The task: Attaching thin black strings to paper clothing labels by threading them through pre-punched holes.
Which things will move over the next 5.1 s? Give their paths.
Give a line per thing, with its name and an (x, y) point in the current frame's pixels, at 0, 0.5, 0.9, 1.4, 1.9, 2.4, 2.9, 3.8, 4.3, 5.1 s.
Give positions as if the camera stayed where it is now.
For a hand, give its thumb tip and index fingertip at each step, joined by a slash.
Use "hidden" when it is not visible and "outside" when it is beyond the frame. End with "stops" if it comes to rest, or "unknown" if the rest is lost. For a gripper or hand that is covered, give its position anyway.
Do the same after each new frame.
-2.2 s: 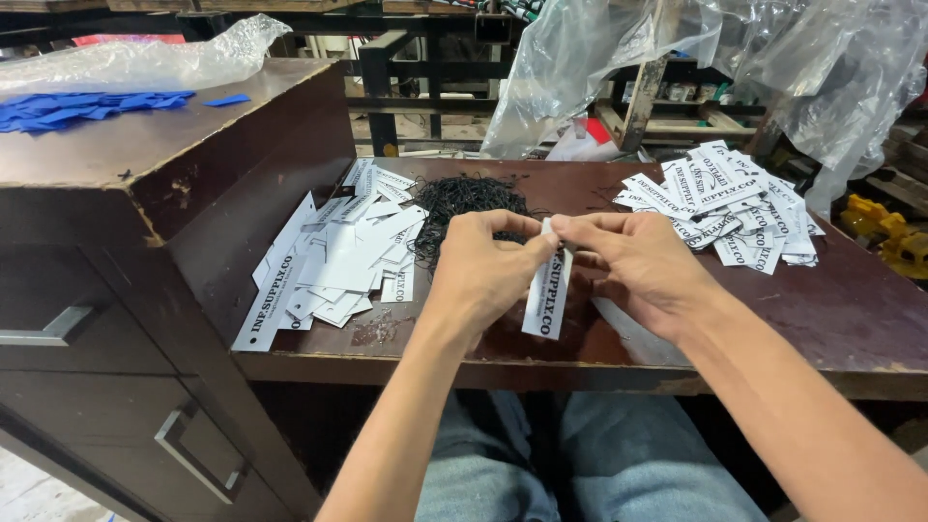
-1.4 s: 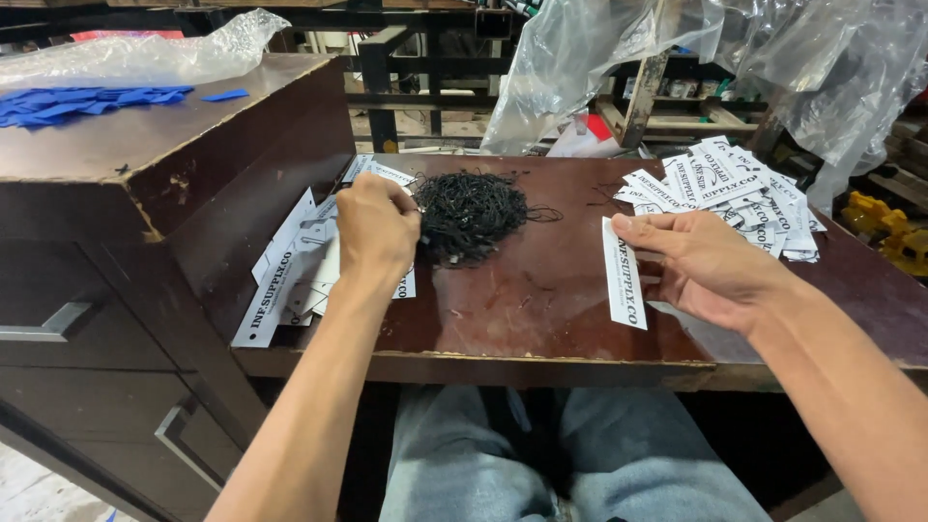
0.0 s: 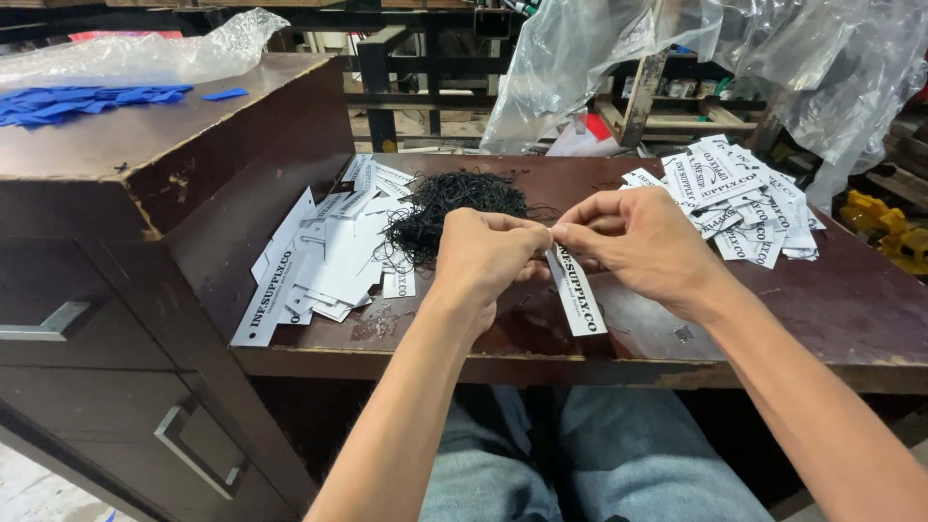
white printed paper label: (576, 287) (579, 270) (552, 243) (524, 235) (509, 232) (505, 226) (577, 201) hidden hidden hidden
thin black string: (552, 236) (547, 232) (552, 225) (568, 226) (578, 230) (590, 238) (548, 214) hidden hidden hidden
left hand: (550, 244)/(549, 233) (547, 232)/(537, 234) (512, 223)/(512, 221) (477, 224)/(482, 220) (459, 223)/(471, 221) (457, 223)/(466, 216) (529, 191)/(525, 194) (515, 250)/(520, 246) (512, 249)/(517, 246) (496, 246)/(509, 245)
right hand: (549, 232)/(555, 234) (555, 222)/(553, 234) (570, 213)/(566, 225) (606, 220)/(600, 230) (630, 231)/(622, 239) (646, 244)/(640, 258) (614, 229)/(604, 234) (608, 204)/(602, 186) (601, 207)/(596, 200) (624, 212)/(626, 210)

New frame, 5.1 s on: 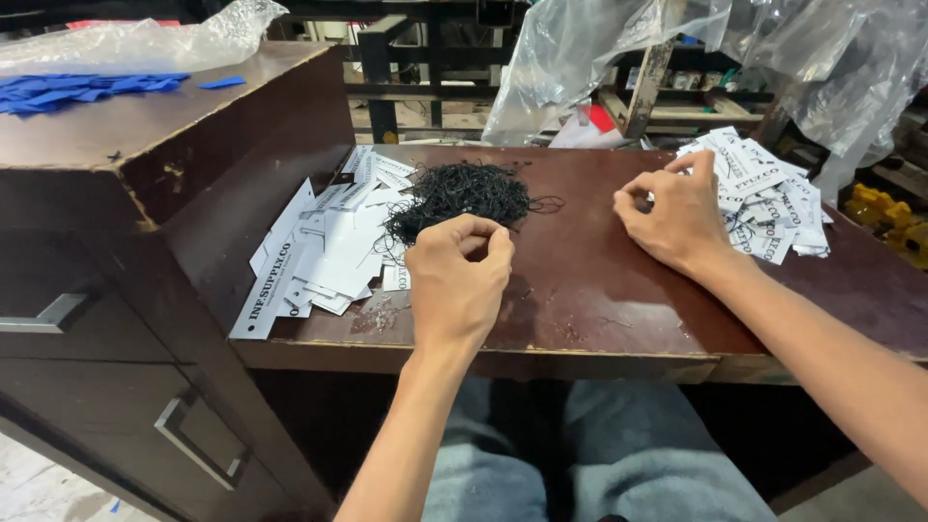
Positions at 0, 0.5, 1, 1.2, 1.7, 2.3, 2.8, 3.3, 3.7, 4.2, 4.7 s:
white printed paper label: (265, 286) (265, 286) (265, 286) (265, 286) (300, 253) (307, 249) (326, 237) (332, 233) (330, 239) (332, 246) (330, 250)
thin black string: hidden hidden hidden hidden hidden hidden (417, 253) (433, 252) (511, 236) (532, 230) (539, 233)
left hand: (498, 236)/(511, 235) (499, 203)/(494, 193) (326, 291)/(313, 272) (330, 293)/(337, 310) (310, 289)/(305, 257) (306, 290)/(289, 241) (316, 258)/(302, 225) (322, 246)/(308, 229) (324, 236)/(310, 217) (334, 265)/(301, 242) (318, 281)/(294, 253)
right hand: (627, 202)/(630, 200) (632, 197)/(641, 194) (620, 194)/(618, 202) (560, 220)/(554, 220) (440, 244)/(441, 227) (520, 187)/(519, 184) (427, 265)/(420, 249) (436, 248)/(434, 254) (529, 211)/(522, 229) (560, 253)/(564, 248) (582, 256)/(573, 250)

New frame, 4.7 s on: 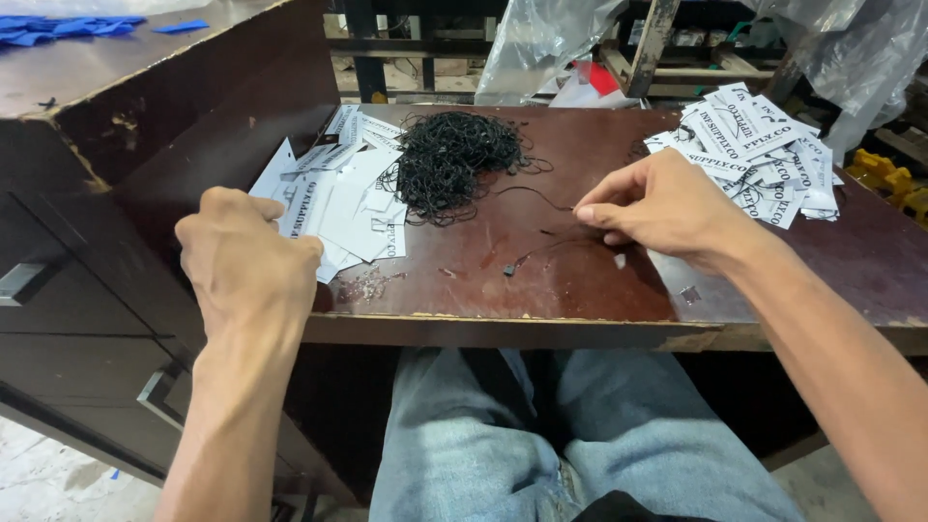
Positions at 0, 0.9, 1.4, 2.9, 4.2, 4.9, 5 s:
white printed paper label: (303, 210) (453, 192) (499, 170) (515, 158) (518, 166) (507, 160) (499, 160)
thin black string: (536, 194) (525, 189) (530, 201) (522, 189) (526, 197) (527, 174) (522, 177)
left hand: (296, 248)/(269, 217) (440, 204)/(440, 182) (479, 186)/(486, 166) (518, 170)/(517, 157) (490, 171)/(489, 149) (508, 171)/(508, 161) (504, 172)/(503, 166)
right hand: (583, 219)/(573, 213) (571, 186)/(560, 175) (535, 200)/(546, 180) (511, 180)/(516, 170) (538, 168)/(537, 150) (537, 171)/(538, 158) (540, 174)/(534, 162)

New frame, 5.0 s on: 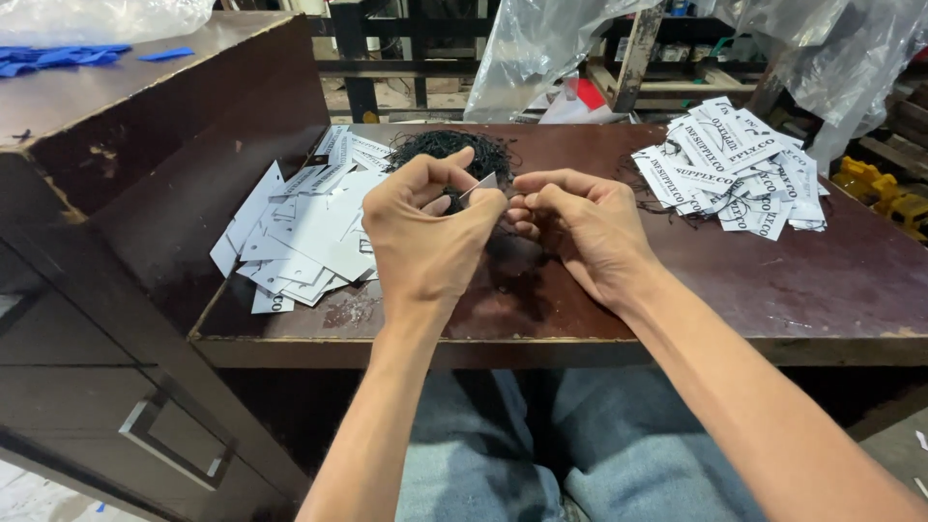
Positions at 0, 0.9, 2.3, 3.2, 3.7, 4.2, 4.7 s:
white printed paper label: (480, 188) (469, 236) (503, 228) (518, 230) (527, 228) (518, 226) (505, 233)
thin black string: (508, 200) (510, 193) (518, 184) stops
left hand: (487, 199)/(486, 192) (524, 205)/(512, 201) (503, 199)/(518, 206) (517, 205)/(515, 196) (517, 201)/(527, 198) (521, 187)/(521, 197) (506, 206)/(521, 210)
right hand: (525, 197)/(519, 185) (514, 184)/(511, 184) (533, 170)/(520, 184) (534, 161)/(520, 179) (534, 159)/(527, 178) (526, 176)/(518, 190) (525, 173)/(515, 176)

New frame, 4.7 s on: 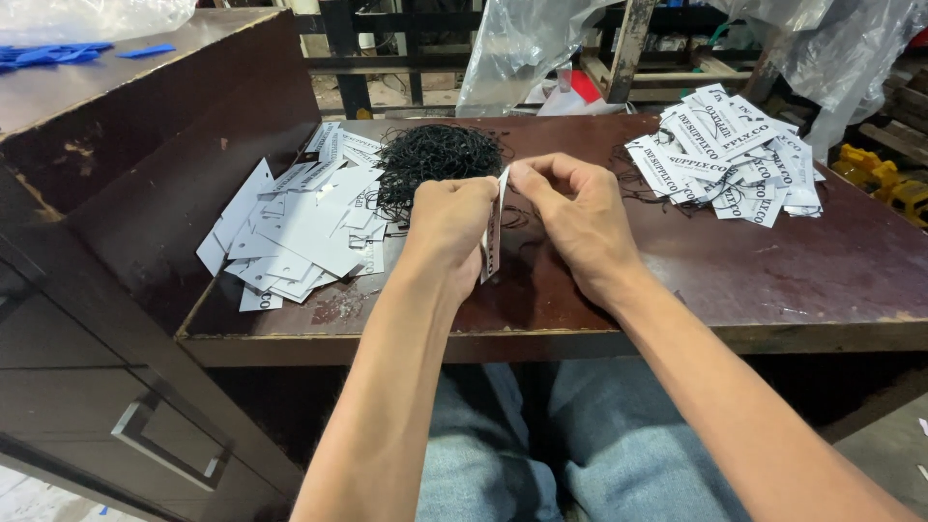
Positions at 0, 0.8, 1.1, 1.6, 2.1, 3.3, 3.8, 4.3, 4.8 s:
white printed paper label: (493, 226) (491, 251) (500, 250) (503, 228) (461, 194) (484, 183) (574, 133) (698, 137) (682, 143)
thin black string: (506, 178) (504, 186) (497, 186) (494, 181) (498, 176) (532, 223) (554, 121) hidden hidden
left hand: (494, 199)/(509, 202) (493, 185)/(498, 181) (488, 201)/(490, 191) (461, 199)/(459, 186) (416, 174)/(408, 167) (437, 162)/(432, 156) (433, 156)/(430, 163) (385, 183)/(392, 189) (293, 193)/(297, 193)
right hand: (510, 164)/(501, 168) (486, 195)/(492, 184) (491, 192)/(498, 179) (493, 185)/(498, 176) (502, 177)/(507, 170) (558, 219)/(570, 185) (613, 167)/(608, 155) (712, 142)/(721, 137) (587, 205)/(586, 209)

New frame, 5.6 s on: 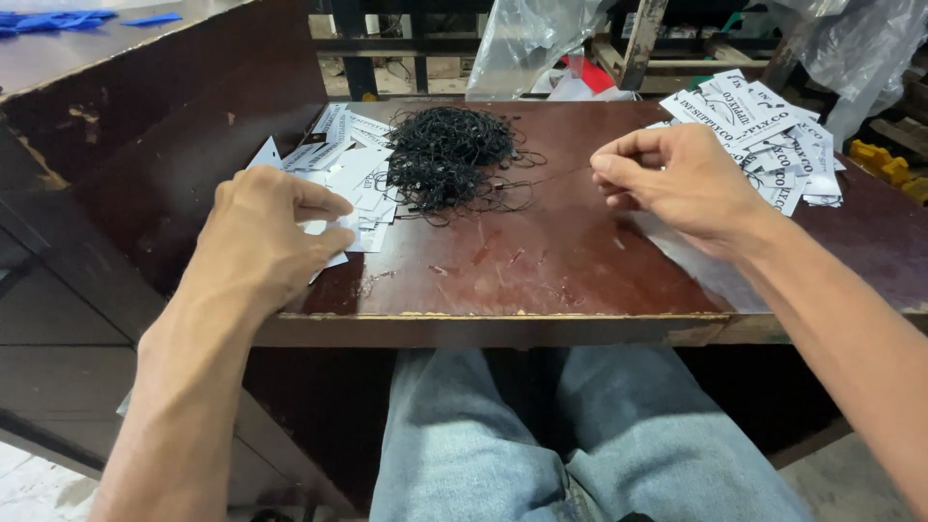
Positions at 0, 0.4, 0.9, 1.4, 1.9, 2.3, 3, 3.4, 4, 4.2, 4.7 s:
white printed paper label: hidden (305, 218) (282, 166) (373, 168) (470, 181) (495, 222) (409, 169) (411, 163) (420, 166) (418, 163) (526, 213)
thin black string: (558, 175) (554, 172) (547, 184) (540, 166) (546, 188) (527, 189) (565, 176) (634, 150) (630, 170) (642, 173) (571, 178)
left hand: (348, 237)/(344, 212) (343, 239)/(319, 218) (255, 111)/(270, 126) (363, 155)/(346, 151) (458, 180)/(424, 169) (539, 220)/(532, 210) (425, 167)/(431, 169) (420, 159)/(436, 171) (425, 165)/(414, 187) (427, 164)/(426, 191) (551, 171)/(554, 177)
right hand: (591, 165)/(591, 179) (601, 161)/(575, 156) (588, 185)/(576, 166) (593, 156)/(581, 138) (583, 169)/(576, 161) (530, 187)/(525, 188) (626, 138)/(626, 133) (651, 135)/(656, 129) (636, 161)/(635, 162) (653, 155)/(654, 149) (564, 185)/(561, 180)

